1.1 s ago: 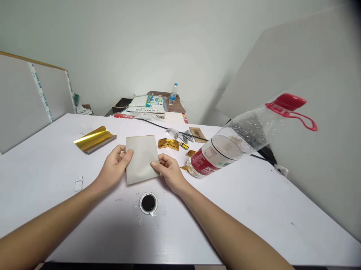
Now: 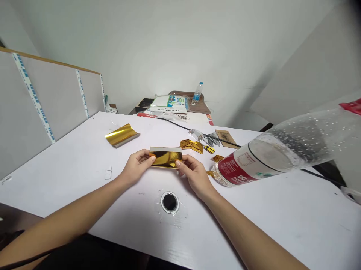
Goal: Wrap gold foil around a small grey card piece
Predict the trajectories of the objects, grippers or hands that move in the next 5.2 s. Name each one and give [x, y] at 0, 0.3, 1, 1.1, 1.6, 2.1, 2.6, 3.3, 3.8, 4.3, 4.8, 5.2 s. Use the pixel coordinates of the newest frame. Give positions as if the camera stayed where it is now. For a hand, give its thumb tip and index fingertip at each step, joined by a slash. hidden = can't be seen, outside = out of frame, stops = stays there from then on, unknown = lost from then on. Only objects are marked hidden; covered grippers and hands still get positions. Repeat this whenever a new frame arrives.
gold foil sheet with grey backing: [166, 158] [166, 159] [167, 160] [168, 160] [167, 160] [165, 169] [164, 169] [166, 170] [165, 165] stops
left hand: [158, 158]/[155, 159] [159, 161]/[156, 162] [157, 157]/[154, 160] [157, 157]/[153, 160] [158, 156]/[153, 161] [153, 167]/[151, 169] [153, 172]/[161, 176] [145, 181]/[152, 183] [154, 164]/[158, 164] [160, 170]/[163, 169] stops
right hand: [175, 161]/[176, 164] [177, 160]/[176, 157] [178, 158]/[179, 162] [178, 158]/[179, 162] [179, 157]/[179, 163] [175, 167]/[179, 170] [174, 175]/[161, 175] [177, 183]/[180, 186] [175, 164]/[170, 163] [173, 167]/[165, 164] [172, 167]/[168, 167] [173, 174]/[165, 169]

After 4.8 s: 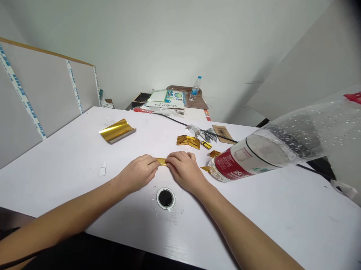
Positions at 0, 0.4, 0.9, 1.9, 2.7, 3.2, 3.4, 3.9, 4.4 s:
gold foil sheet with grey backing: [162, 161] [162, 161] [161, 161] [162, 164] [161, 169] stops
left hand: [156, 168]/[161, 167] [157, 168]/[161, 166] [156, 168]/[163, 167] [152, 164]/[155, 162] [152, 175]/[152, 178] [151, 170]/[147, 174] [151, 172]/[145, 174] [148, 172]/[151, 173] [147, 181]/[152, 183]
right hand: [168, 162]/[164, 163] [169, 169]/[161, 165] [167, 171]/[159, 167] [172, 168]/[166, 164] [170, 176]/[171, 178] [170, 171]/[170, 174] [171, 171]/[170, 173] [170, 171]/[167, 172] [175, 180]/[165, 181]

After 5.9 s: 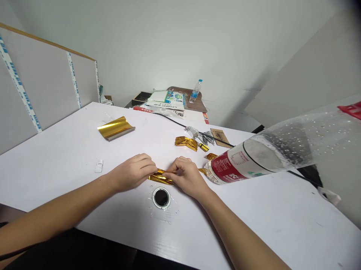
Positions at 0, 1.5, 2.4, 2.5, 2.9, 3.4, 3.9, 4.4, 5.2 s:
gold foil sheet with grey backing: [161, 176] [163, 170] [159, 168] [159, 167] [160, 172] [159, 168] [157, 166] [160, 161] [163, 166]
left hand: [152, 172]/[157, 176] [153, 176]/[156, 174] [155, 178]/[152, 176] [154, 175]/[152, 175] [154, 166]/[155, 149] [155, 166]/[154, 162] [151, 160]/[153, 154] [154, 161]/[153, 162] [151, 158]/[157, 154]
right hand: [163, 173]/[170, 177] [171, 165]/[167, 163] [163, 176]/[159, 167] [164, 174]/[160, 167] [167, 167]/[163, 164] [165, 167]/[166, 151] [164, 168]/[163, 159] [168, 162]/[166, 164] [176, 161]/[173, 155]

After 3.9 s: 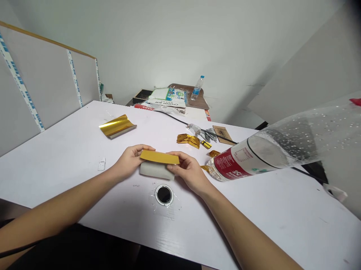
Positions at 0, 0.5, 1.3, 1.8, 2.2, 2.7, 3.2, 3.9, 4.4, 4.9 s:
gold foil sheet with grey backing: [159, 164] [162, 159] [165, 164] [166, 165] [163, 168] [160, 162] [160, 162] [160, 168] [158, 163] [157, 160]
left hand: [153, 157]/[155, 152] [156, 158]/[156, 159] [153, 155]/[159, 152] [154, 169]/[160, 159] [151, 173]/[156, 176] [154, 171]/[156, 170] [153, 168]/[155, 170] [153, 174]/[155, 173] [153, 171]/[158, 167] [155, 171]/[154, 167]
right hand: [166, 166]/[165, 156] [170, 160]/[168, 162] [178, 158]/[175, 152] [174, 158]/[171, 150] [174, 158]/[171, 150] [163, 174]/[162, 170] [166, 171]/[166, 170] [165, 165]/[165, 158] [161, 175]/[157, 171] [163, 167]/[161, 170]

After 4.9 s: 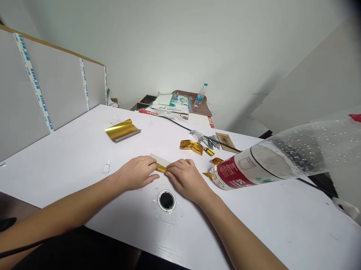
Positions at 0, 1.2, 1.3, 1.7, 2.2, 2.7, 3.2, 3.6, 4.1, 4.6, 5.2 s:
gold foil sheet with grey backing: [161, 164] [159, 166] [160, 166] [162, 166] [160, 167] [160, 166] [161, 168] [161, 168] [165, 171] [167, 172] [165, 169]
left hand: [158, 175]/[157, 171] [159, 181]/[164, 180] [159, 182]/[163, 180] [157, 198]/[168, 171] [157, 212]/[164, 173] [163, 219]/[169, 174] [162, 209]/[166, 171] [156, 173]/[157, 150] [162, 180]/[161, 181] [165, 180]/[164, 183] [161, 174]/[158, 178]
right hand: [166, 172]/[164, 175] [167, 176]/[156, 167] [170, 174]/[158, 169] [173, 180]/[161, 172] [170, 200]/[160, 179] [168, 197]/[160, 178] [170, 194]/[161, 179] [167, 193]/[162, 183] [168, 187]/[168, 185] [171, 183]/[171, 186] [172, 186]/[165, 184]

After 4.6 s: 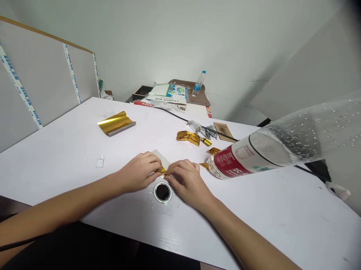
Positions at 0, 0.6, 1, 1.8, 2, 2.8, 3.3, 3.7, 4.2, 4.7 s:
gold foil sheet with grey backing: [162, 164] [160, 161] [160, 161] [159, 161] [159, 161] [159, 162] [158, 162] [158, 161] [166, 165] [168, 172]
left hand: [160, 173]/[160, 176] [156, 167]/[153, 171] [155, 167]/[150, 170] [156, 166]/[150, 170] [156, 166]/[150, 170] [157, 166]/[150, 170] [156, 167]/[148, 171] [152, 167]/[147, 171] [155, 176]/[160, 174] [159, 182]/[165, 186]
right hand: [167, 175]/[166, 178] [168, 178]/[161, 177] [169, 181]/[158, 173] [167, 181]/[158, 173] [167, 182]/[157, 171] [166, 181]/[158, 174] [169, 181]/[160, 174] [170, 181]/[160, 174] [172, 171]/[172, 172] [175, 171]/[174, 168]

